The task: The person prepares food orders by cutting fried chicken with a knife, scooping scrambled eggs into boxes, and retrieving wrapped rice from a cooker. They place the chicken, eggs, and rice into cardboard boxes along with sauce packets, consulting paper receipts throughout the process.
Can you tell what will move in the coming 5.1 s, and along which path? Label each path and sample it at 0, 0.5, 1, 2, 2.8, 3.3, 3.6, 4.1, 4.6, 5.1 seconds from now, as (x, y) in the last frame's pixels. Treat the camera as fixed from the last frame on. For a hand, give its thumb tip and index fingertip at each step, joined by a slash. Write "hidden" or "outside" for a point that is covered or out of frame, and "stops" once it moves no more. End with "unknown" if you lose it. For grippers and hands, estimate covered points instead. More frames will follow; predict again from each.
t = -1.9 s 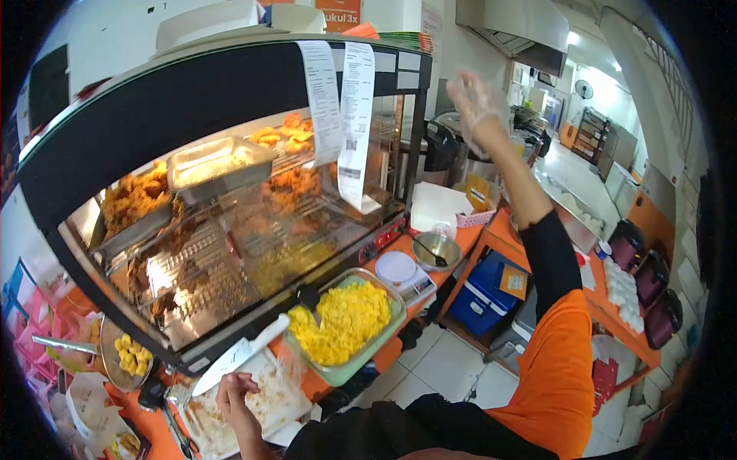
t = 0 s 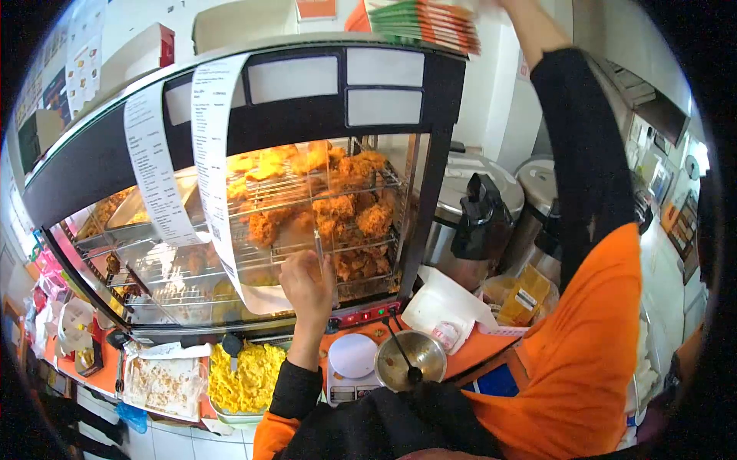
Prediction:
small green and orange takeaway box: (417, 9) (347, 10) (355, 3) outside (380, 363) (307, 378) (274, 399) (195, 403) (135, 446) (96, 391)
round fried chicken piece: hidden hidden hidden hidden hidden (334, 197) (343, 199) (314, 361) (153, 456) (104, 392)
sliding glass warmer door: (259, 236) (265, 252) (259, 260) (259, 260) (259, 260) (259, 260) (259, 260) (259, 260) (259, 260) hidden
left hand: (327, 260)/(311, 254) (334, 268)/(315, 258) (372, 219)/(359, 193) (394, 44)/(344, 18) (373, 378)/(357, 348) (307, 404)/(305, 390) (270, 419)/(275, 406) (189, 421)/(190, 408) (130, 458)/(135, 450) (92, 401)/(98, 398)
right hand: (396, 1)/outside outside outside outside (408, 327)/(389, 303) (327, 215)/(339, 196) (343, 221)/(352, 195) (297, 388)/(295, 346) (162, 453)/(148, 433) (117, 390)/(112, 372)

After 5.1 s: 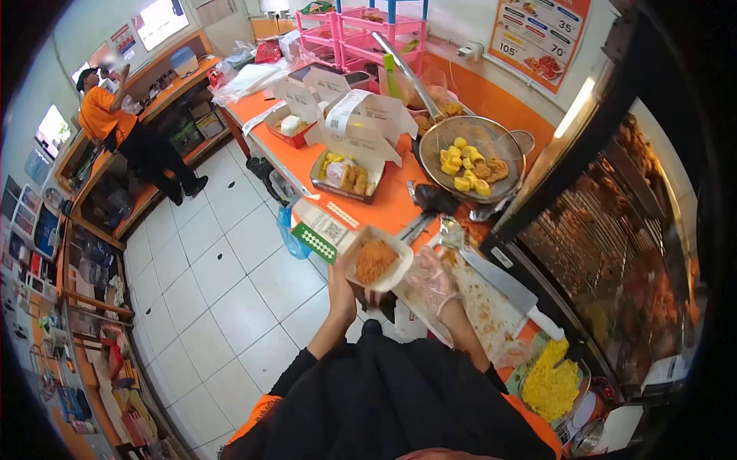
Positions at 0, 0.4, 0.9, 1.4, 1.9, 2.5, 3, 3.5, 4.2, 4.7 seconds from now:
small green and orange takeaway box: (351, 244) (341, 202) (352, 204) stops
round fried chicken piece: (374, 260) (363, 204) (375, 201) stops
green sauce packet: hidden hidden hidden hidden hidden hidden (324, 56) (328, 174) (368, 149) (391, 135)
green sauce packet: hidden hidden hidden hidden hidden hidden (320, 52) (294, 107) (297, 114) (359, 128)
left hand: (335, 258)/(340, 249) (356, 215)/(332, 213) (281, 205)/(285, 199) (286, 112)/(290, 111) (314, 53)/(313, 53) (335, 66)/(331, 62) (313, 43)/(315, 43) (291, 96)/(300, 92) (291, 111)/(294, 108) (298, 101)/(303, 96)
right hand: (409, 279)/(420, 251) (387, 217)/(398, 195) (384, 191)/(404, 180) (343, 172)/(360, 164) (345, 143)/(364, 140) (363, 204)/(387, 210) (364, 212)/(384, 207) (307, 112)/(316, 110) (347, 84)/(357, 81) (365, 137)/(370, 132)

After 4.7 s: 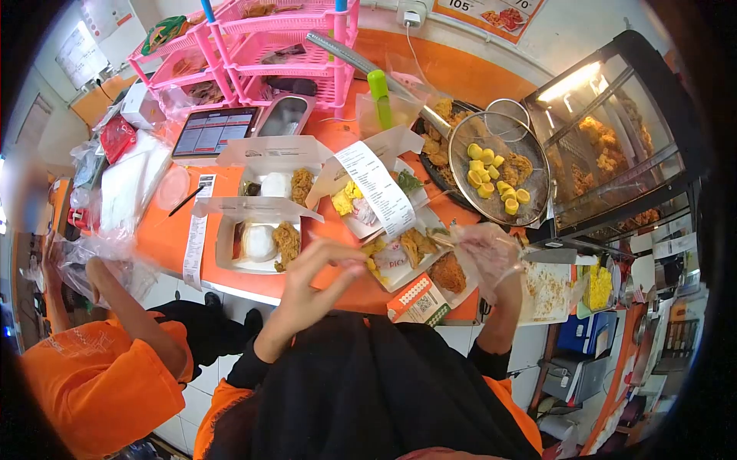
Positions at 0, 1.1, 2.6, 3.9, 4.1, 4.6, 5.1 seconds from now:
green sauce packet: (443, 238) (426, 237) (426, 237) (426, 237) (426, 237) hidden hidden
dark sauce packet: (288, 53) (288, 51) (414, 143) (407, 272) (412, 263) stops
left hand: (358, 271)/(359, 256) (266, 59)/(262, 56) (414, 147)/(413, 142) (400, 296)/(404, 292) (404, 288)/(412, 280) (483, 336)/(489, 333) (554, 397)/(560, 393)
right hand: (464, 249)/(462, 236) (483, 249)/(486, 237) (495, 341)/(500, 332) (517, 341)/(519, 332) (510, 339)/(513, 329) (536, 393)/(539, 387) (563, 398)/(574, 391)

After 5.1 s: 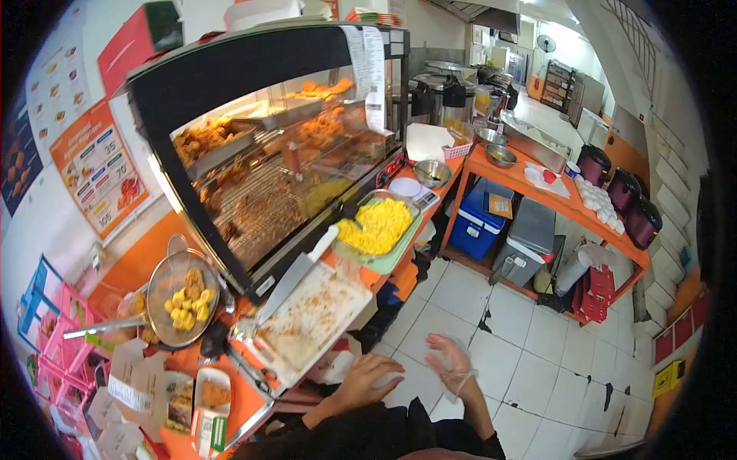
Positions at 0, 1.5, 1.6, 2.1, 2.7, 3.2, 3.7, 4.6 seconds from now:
red and white cardboard meal box: (263, 13) (263, 13) (264, 11) (372, 26) (422, 153) (405, 181) (361, 225) (325, 248)
left hand: (399, 380)/(399, 370) (321, 25)/(317, 12) (298, 14)/(288, 7) (422, 33)/(408, 30) (415, 161)/(401, 158) (377, 218)/(376, 219) (331, 282)/(323, 285) (339, 288)/(324, 298)
right hand: (426, 358)/(434, 335) (459, 144)/(454, 142) (456, 147)/(452, 144) (439, 117)/(442, 97) (444, 156)/(438, 155) (420, 180)/(410, 174) (383, 216)/(367, 214) (459, 154)/(457, 150)

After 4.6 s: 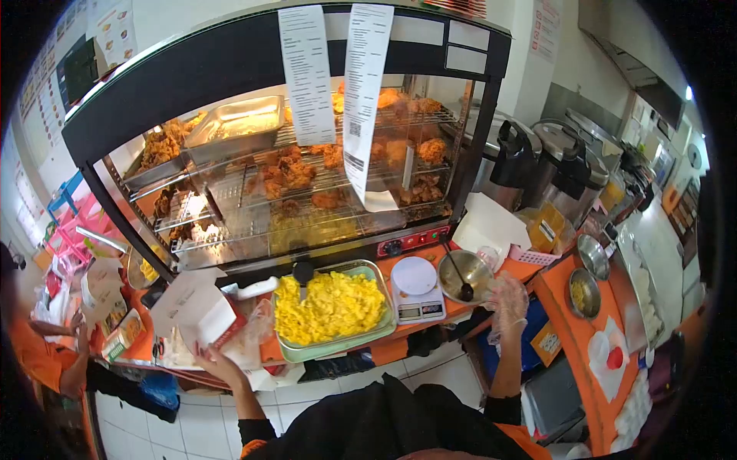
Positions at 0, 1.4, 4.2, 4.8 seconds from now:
rice cooker lid: (507, 132) (507, 132) (498, 81) (507, 81)
paper-wrapped rice ball: hidden hidden (469, 155) (486, 143)
paper-wrapped rice ball: hidden (506, 233) (494, 166) (511, 141)
left hand: (209, 345)/(197, 341) (512, 184)/(514, 172) (520, 67)/(499, 58) (530, 55)/(508, 49)
right hand: (497, 288)/(503, 276) (501, 239)/(500, 232) (484, 164)/(482, 173) (496, 135)/(494, 145)

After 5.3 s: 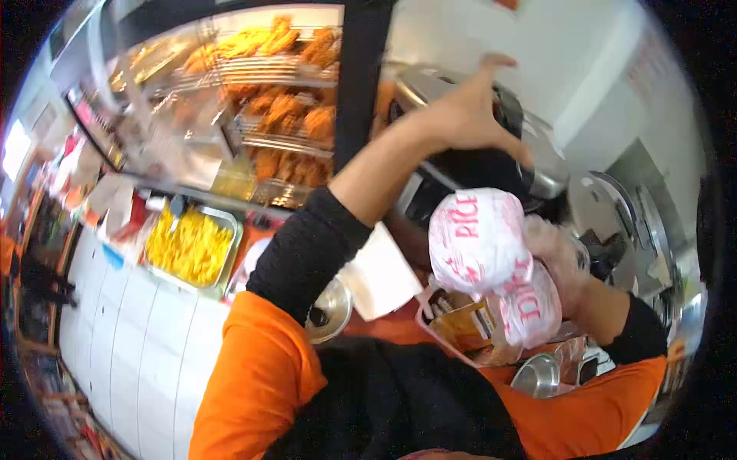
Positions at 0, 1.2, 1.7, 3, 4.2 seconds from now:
rice cooker lid: (478, 115) (453, 140) (453, 140) (453, 140) hidden
paper-wrapped rice ball: (478, 239) (140, 310) (113, 258) (125, 218) (125, 218)
paper-wrapped rice ball: (527, 306) (379, 286) (363, 272) hidden hidden
large fried chicken piece: hidden (292, 108) (292, 108) (272, 106) (262, 139)
left hand: (523, 159)/(511, 70) (135, 307)/(143, 300) (108, 253)/(111, 247) (110, 224)/(105, 221) (110, 266)/(105, 265)
right hand: (520, 235)/(487, 236) (377, 284)/(395, 269) (370, 272)/(386, 262) (242, 109)/(234, 89) (163, 173)/(182, 138)

